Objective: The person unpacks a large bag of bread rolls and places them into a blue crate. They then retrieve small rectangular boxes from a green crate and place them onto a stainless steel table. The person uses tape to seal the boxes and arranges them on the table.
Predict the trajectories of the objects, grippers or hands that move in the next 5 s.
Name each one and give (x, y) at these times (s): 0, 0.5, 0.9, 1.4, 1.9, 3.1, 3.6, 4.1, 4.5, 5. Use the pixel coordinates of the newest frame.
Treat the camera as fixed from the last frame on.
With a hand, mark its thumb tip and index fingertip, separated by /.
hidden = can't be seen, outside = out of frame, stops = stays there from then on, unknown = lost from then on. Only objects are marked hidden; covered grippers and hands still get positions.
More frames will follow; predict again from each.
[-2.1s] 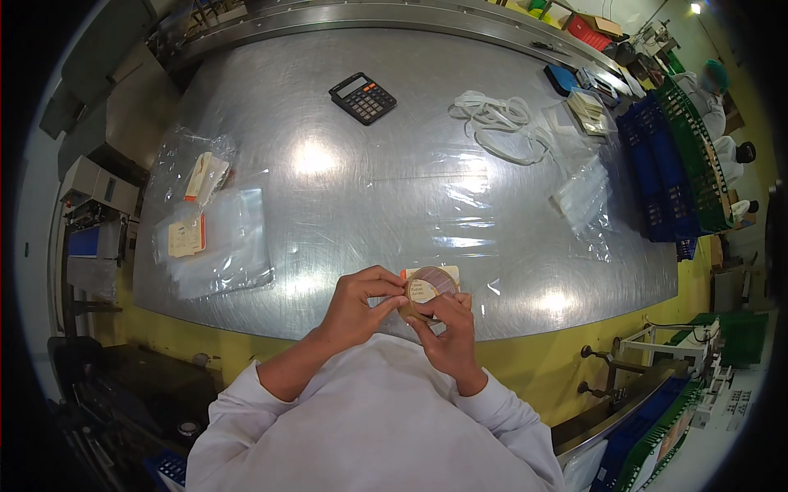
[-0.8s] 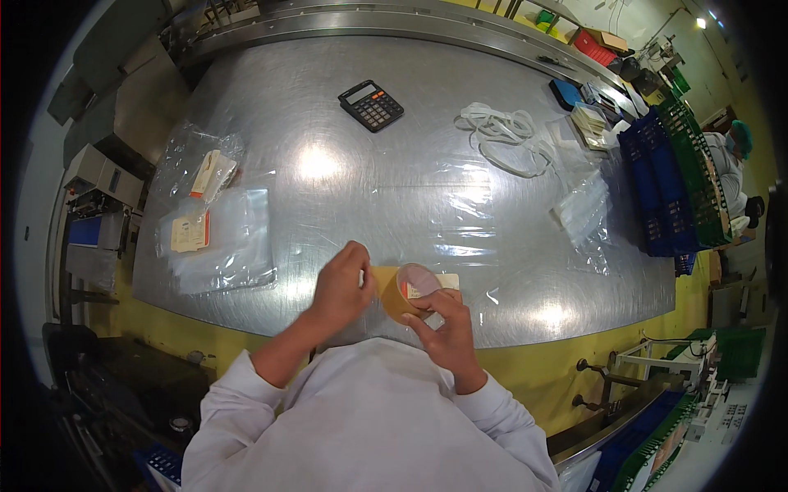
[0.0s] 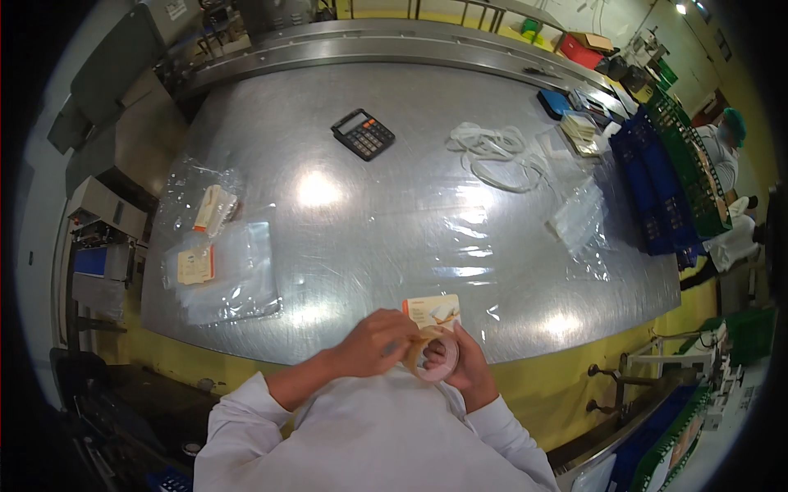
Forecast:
brown packing tape roll: (432, 353) (415, 342) (330, 381) (268, 440) (289, 481) hidden hidden outside outside outside
left hand: (410, 344)/(415, 335) (370, 307)/(367, 303) (261, 356)/(258, 351) (241, 457)/(241, 453) outside outside outside outside unknown
right hand: (453, 331)/(431, 328) (422, 332)/(408, 330) (349, 365)/(339, 361) (284, 434)/(272, 432) (277, 469)/(277, 462) outside outside outside outside outside

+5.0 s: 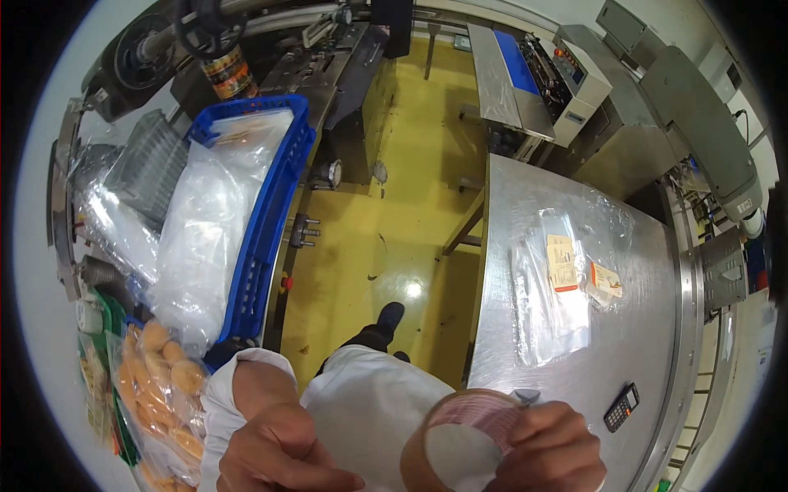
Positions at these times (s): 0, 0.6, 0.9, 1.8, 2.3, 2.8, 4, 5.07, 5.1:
brown packing tape roll: (465, 443) (482, 360) (477, 428) outside outside outside (550, 474) (543, 479) (544, 478)
strip of brown tape: hidden (496, 256) (539, 390) (583, 469) (575, 462) stops
left hand: outside (481, 264)/(480, 260) (524, 377)/(528, 375) (577, 458)/(579, 456) (573, 455)/(576, 451) (572, 453)/(576, 450) (579, 449)/(581, 444) (576, 443)/(580, 436) (578, 443)/(582, 435)
right hand: outside/(501, 491) (493, 338)/(501, 329) (500, 413)/(506, 410) outside/(548, 491) outside/(524, 491) outside/(523, 491) (570, 460)/(565, 464) (564, 461)/(562, 469) (564, 462)/(561, 470)

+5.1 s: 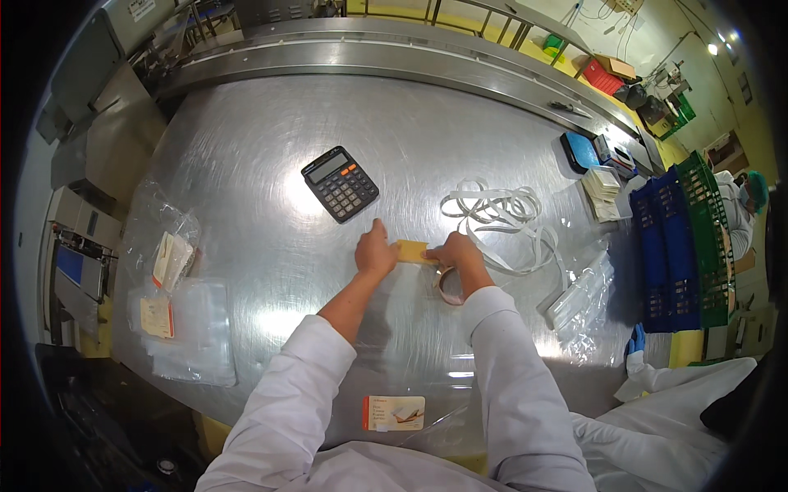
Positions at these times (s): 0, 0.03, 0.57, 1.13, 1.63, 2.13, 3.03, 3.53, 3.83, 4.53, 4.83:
brown packing tape roll: (451, 284) (449, 284) (446, 281) (504, 399) (490, 466) outside (335, 465) (306, 439) (254, 420) (308, 459) (307, 464)
left hand: (395, 243)/(385, 237) (395, 242)/(385, 234) (420, 279)/(416, 244) (436, 280)/(438, 249) (367, 440)/(386, 428) (359, 450)/(379, 442) (328, 448)/(326, 446) (287, 425)/(285, 422) (232, 401)/(225, 398) (254, 418)/(241, 406) (270, 440)/(267, 414)
right hand: (425, 257)/(445, 250) (425, 258)/(446, 251) (421, 254)/(445, 251) (520, 363)/(515, 365) (531, 451)/(524, 453) outside (339, 465)/(345, 458) (315, 434)/(321, 437) (251, 426)/(259, 418) (296, 447)/(309, 442) (302, 455)/(313, 444)

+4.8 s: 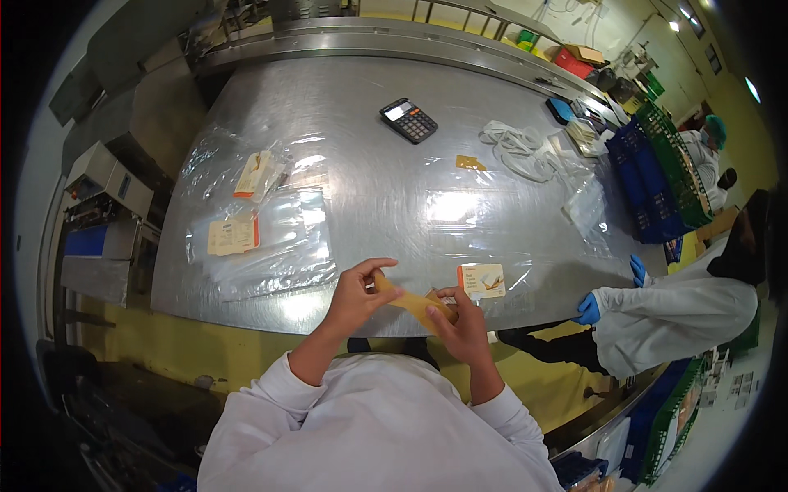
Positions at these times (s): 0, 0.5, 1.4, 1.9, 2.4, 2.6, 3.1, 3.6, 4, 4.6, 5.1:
brown packing tape roll: (437, 316) (400, 343) (394, 433) (351, 310) (357, 190) (352, 249) (360, 259) stops
strip of brown tape: hidden hidden hidden (309, 329) (292, 319) (328, 320) (393, 316) (518, 314) (517, 312) (508, 310) (540, 304)
left hand: (401, 294)/(397, 266) (357, 380)/(353, 374) outside (313, 350)/(301, 333) (296, 330)/(282, 313) (328, 328)/(319, 309) (387, 322)/(386, 303) (434, 306)/(439, 292) (468, 342)/(487, 324) (459, 347)/(479, 324) (460, 347)/(478, 323)
right hand: (430, 309)/(438, 295) (401, 367)/(392, 364) outside (350, 302)/(344, 297) (365, 225)/(364, 199) (369, 236)/(370, 226) (407, 305)/(404, 305) (529, 317)/(529, 317) (530, 315)/(529, 315) (523, 314)/(518, 311) (545, 305)/(539, 294)

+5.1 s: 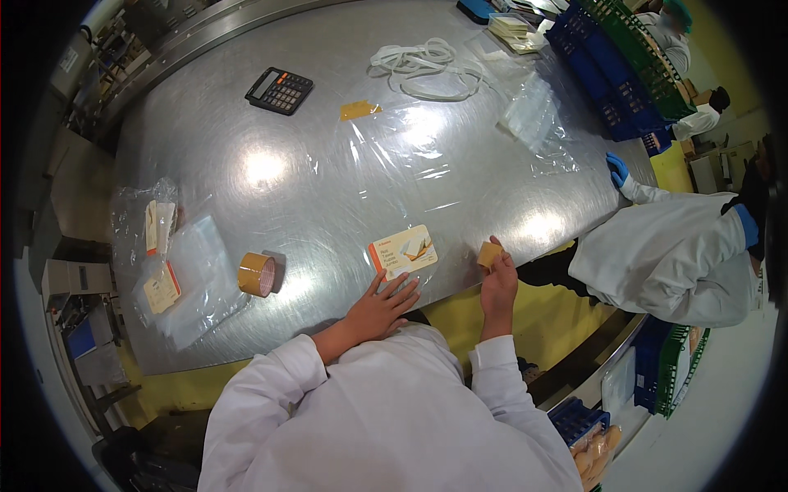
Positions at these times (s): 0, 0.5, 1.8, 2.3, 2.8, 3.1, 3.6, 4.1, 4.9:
strip of brown tape: (489, 255) (434, 272) (412, 302) (415, 294) (413, 294) (419, 294) (414, 294) stops
left hand: (406, 323)/(419, 293) (405, 323)/(418, 296) (402, 327)/(411, 306) (397, 328)/(408, 308) (400, 332)/(415, 297) (400, 333)/(415, 296) (393, 334)/(416, 299) (387, 333)/(410, 306) (417, 315)/(434, 296)
right hand: (494, 255)/(487, 241) (437, 276)/(447, 272) (422, 296)/(430, 280) (427, 288)/(438, 280) (426, 288)/(438, 282) (439, 286)/(452, 276) (433, 298)/(439, 272) (419, 281)/(428, 252) (453, 267)/(468, 242)

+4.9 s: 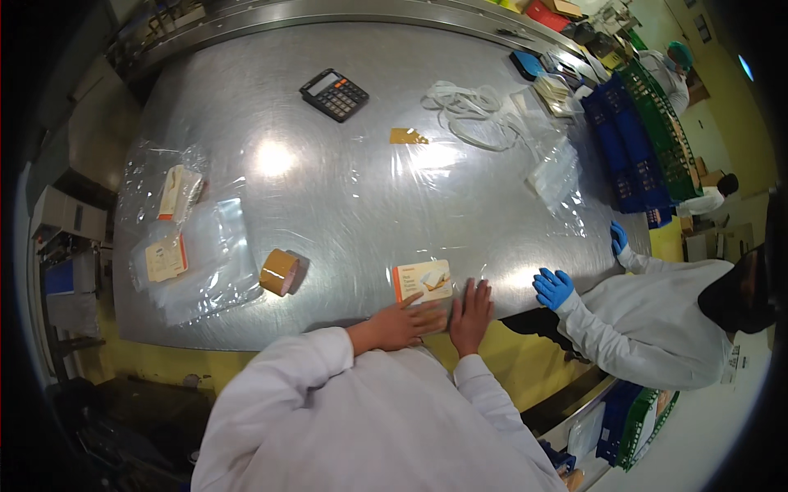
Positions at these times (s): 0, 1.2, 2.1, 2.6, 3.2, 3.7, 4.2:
brown packing tape roll: (280, 272) (180, 163) (192, 153) stops
plain clear plastic bag: hidden hidden hidden (567, 209) (388, 239) (378, 260) (378, 255)
left hand: (419, 341)/(439, 326) (175, 165)/(182, 172) (289, 283)/(286, 277) (279, 269)/(275, 272) (364, 187)/(366, 183) (357, 196)/(344, 173) (377, 214)/(371, 178)
right hand: (458, 302)/(476, 282) (326, 280)/(328, 276) (480, 240)/(484, 239) (543, 220)/(546, 221) (381, 316)/(386, 310) (402, 320)/(409, 298) (463, 314)/(480, 300)

